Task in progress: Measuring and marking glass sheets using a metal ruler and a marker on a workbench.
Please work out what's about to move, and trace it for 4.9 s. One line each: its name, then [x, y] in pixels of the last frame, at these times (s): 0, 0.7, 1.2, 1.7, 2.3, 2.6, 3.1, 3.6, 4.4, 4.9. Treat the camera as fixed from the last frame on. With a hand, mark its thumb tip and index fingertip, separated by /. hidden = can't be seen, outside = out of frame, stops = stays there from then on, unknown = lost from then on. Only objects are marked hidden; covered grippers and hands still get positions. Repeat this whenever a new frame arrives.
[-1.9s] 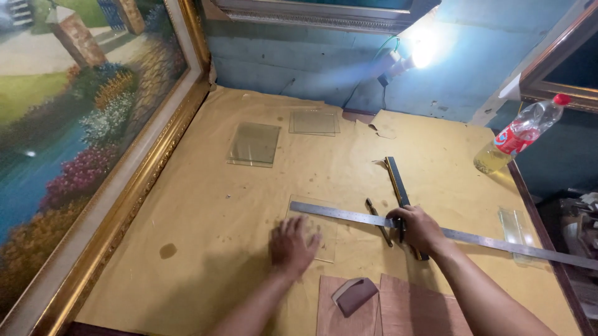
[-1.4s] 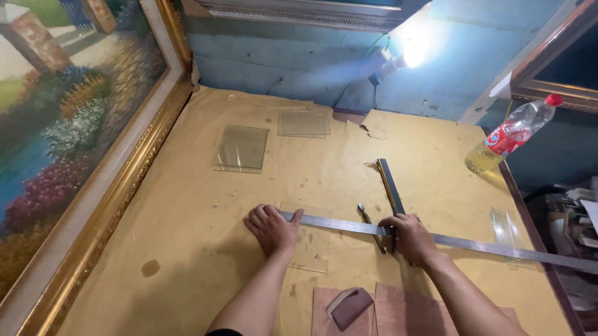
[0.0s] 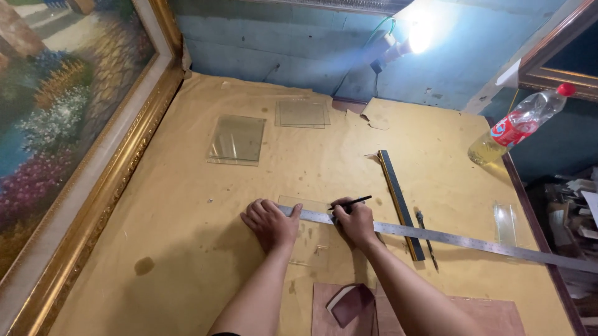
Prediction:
long steel ruler: [441, 237] [443, 237] [441, 238] [442, 238] [441, 238] [442, 238] [442, 238] [443, 238] [440, 270] [455, 311]
thin black marker: [350, 203] [348, 203] [348, 204] [350, 201] [346, 204] [344, 206] [344, 204] [384, 219] [417, 270] [385, 296]
left hand: [298, 211]/[273, 208] [297, 211]/[273, 208] [297, 211]/[273, 209] [297, 211]/[274, 209] [297, 211]/[272, 209] [298, 210]/[272, 208] [298, 210]/[272, 208] [298, 211]/[273, 207] [282, 220]/[260, 212] [266, 274]/[254, 259]
right hand: [336, 210]/[331, 206] [335, 211]/[329, 208] [334, 211]/[329, 208] [334, 207]/[331, 204] [332, 210]/[329, 206] [332, 211]/[329, 207] [332, 209]/[329, 206] [373, 223]/[371, 209] [402, 265]/[395, 250] [385, 307]/[367, 292]

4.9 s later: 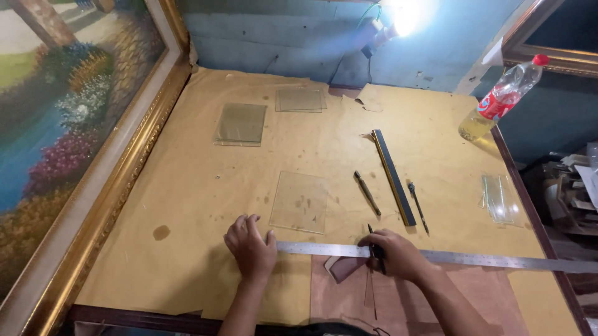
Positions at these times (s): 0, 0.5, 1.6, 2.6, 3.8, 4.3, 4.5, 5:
thin black marker: [377, 248] [384, 231] [344, 209] [343, 218] stops
black and gold straightedge: [393, 175] [393, 175] [330, 178] [323, 181] stops
clear glass sheet: [300, 202] [300, 204] [305, 183] [311, 180] stops
left hand: [269, 233]/[258, 219] [297, 221]/[296, 204] [316, 189]/[309, 170] [325, 186]/[322, 163] [325, 188]/[320, 164] [325, 188]/[320, 164] [326, 187]/[321, 164] [328, 198]/[322, 163]
right hand: [376, 258]/[360, 246] [376, 235]/[372, 219] [331, 208]/[340, 200] [325, 233]/[329, 205] [326, 233]/[329, 215] stops

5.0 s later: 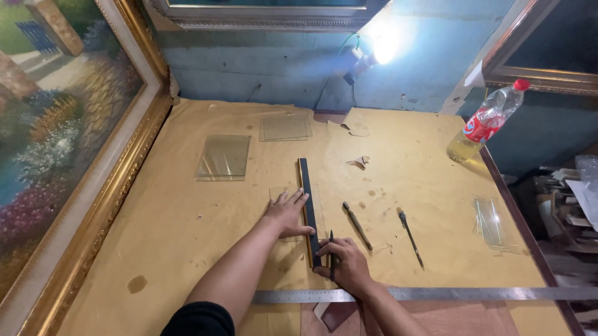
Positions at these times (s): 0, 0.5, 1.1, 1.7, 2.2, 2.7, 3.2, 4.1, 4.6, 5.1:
thin black marker: [332, 255] [348, 252] [340, 254] stops
thin dark brush: [411, 237] [411, 237] [413, 236] [340, 245] [335, 224] [324, 206] [335, 262] [398, 238] stops
brass-handled glass cutter: [357, 226] [357, 226] [357, 226] [357, 226] [357, 226] [357, 226] [357, 226] [358, 223] [341, 233] [327, 235]
left hand: [315, 233]/[307, 193] [317, 244]/[308, 193] stops
right hand: [314, 272]/[317, 256] [344, 258]/[333, 251] [414, 246]/[422, 249] [342, 251]/[340, 242] [331, 224]/[327, 216] [319, 213]/[318, 202] [335, 278]/[333, 261] [361, 226]/[367, 223] [339, 232]/[335, 225] [327, 239]/[325, 235]

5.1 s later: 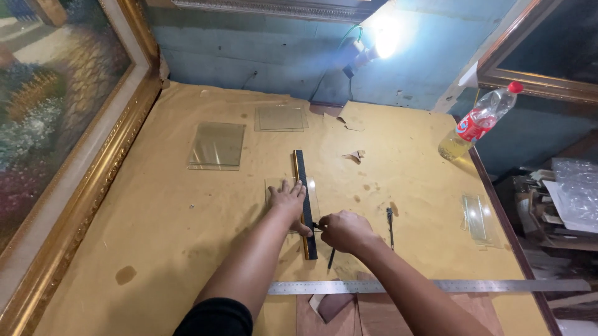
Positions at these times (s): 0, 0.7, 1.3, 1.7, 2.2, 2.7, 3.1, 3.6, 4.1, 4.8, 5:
black and gold straightedge: [305, 203] [303, 203] [303, 202] [303, 202] [302, 205] [303, 204] [304, 205] [303, 198] [344, 196] [346, 200] [346, 200]
brass-handled glass cutter: [326, 229] [311, 171] [310, 171] [311, 171] [309, 176] [318, 232] [340, 243] [329, 214] [367, 228] [376, 218] [376, 218]
clear glass sheet: [292, 205] [292, 205] [292, 205] [292, 205] [292, 205] [292, 205] [292, 205] [292, 205] [286, 214] [287, 222] [301, 221]
left hand: [311, 235]/[303, 189] [312, 235]/[301, 188] [311, 236]/[300, 189] [311, 235]/[301, 189] [311, 235]/[301, 190] [302, 233]/[304, 190] [311, 238]/[302, 190] [276, 253]/[277, 226] [279, 251]/[262, 231] [264, 240]/[265, 234] [279, 240]/[281, 231]
right hand: [322, 231]/[320, 228] [308, 172]/[309, 173] [310, 174]/[310, 175] [308, 173]/[309, 175] [306, 177]/[308, 179] [314, 236]/[317, 238] [336, 245]/[338, 246] [309, 241]/[326, 229] [349, 242]/[374, 223] [315, 241]/[315, 241] [338, 249]/[335, 241]

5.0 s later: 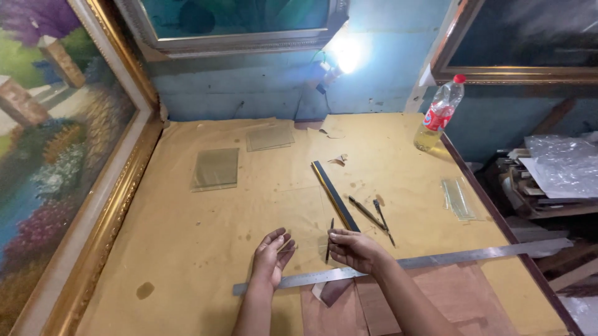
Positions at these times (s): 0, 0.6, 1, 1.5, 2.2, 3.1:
clear glass sheet: [301, 224] [346, 228] [361, 236] [360, 237] [375, 227] [294, 183]
narrow glass offcut strip: hidden [468, 234] [485, 209] [469, 197] stops
left hand: [282, 239]/[283, 232] [342, 229]/[342, 221] [361, 233]/[358, 227] [364, 231]/[361, 224] [364, 231]/[360, 222] [244, 216]/[251, 213]
right hand: [333, 238]/[331, 232] [467, 239]/[465, 238] [498, 220]/[502, 216] [487, 206]/[489, 205] [439, 225]/[424, 225] [302, 184]/[303, 182]

